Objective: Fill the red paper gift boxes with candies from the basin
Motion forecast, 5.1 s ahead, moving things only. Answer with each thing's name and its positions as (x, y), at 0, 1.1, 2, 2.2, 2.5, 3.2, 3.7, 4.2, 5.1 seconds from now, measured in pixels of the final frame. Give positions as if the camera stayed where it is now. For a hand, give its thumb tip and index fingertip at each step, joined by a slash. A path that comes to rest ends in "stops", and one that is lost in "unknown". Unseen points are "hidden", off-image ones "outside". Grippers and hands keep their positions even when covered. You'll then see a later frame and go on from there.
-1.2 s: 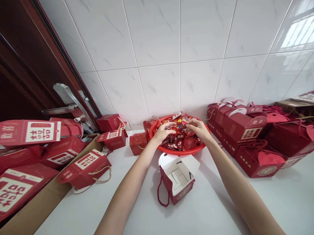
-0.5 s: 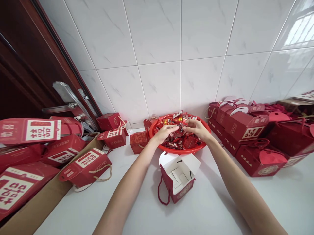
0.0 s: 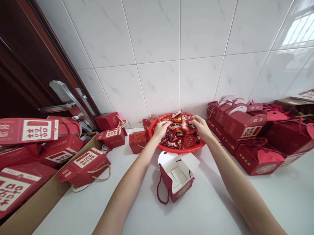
left hand: (170, 122)/(173, 125) (176, 127)/(176, 127) (173, 131)/(175, 131) (172, 139)/(174, 136) (172, 139)/(174, 135) (169, 141)/(170, 136) (167, 138)/(170, 138) (170, 131)/(172, 129) (172, 120)/(171, 119)
right hand: (189, 122)/(191, 122) (187, 123)/(186, 120) (186, 125)/(186, 122) (187, 125)/(187, 121) (187, 125)/(188, 120) (188, 125)/(188, 121) (187, 125)/(188, 121) (187, 125)/(188, 121) (183, 125)/(184, 123)

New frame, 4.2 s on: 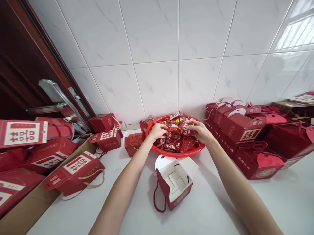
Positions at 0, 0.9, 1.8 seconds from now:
small red and white wrapped candy: (186, 128) (182, 129) (182, 153)
red candy packet with white dots: hidden (173, 133) (180, 163)
left hand: (168, 133)/(170, 132) (170, 123)/(169, 121) (167, 150)/(168, 148)
right hand: (185, 127)/(186, 123) (181, 128)/(182, 125) (182, 156)/(178, 153)

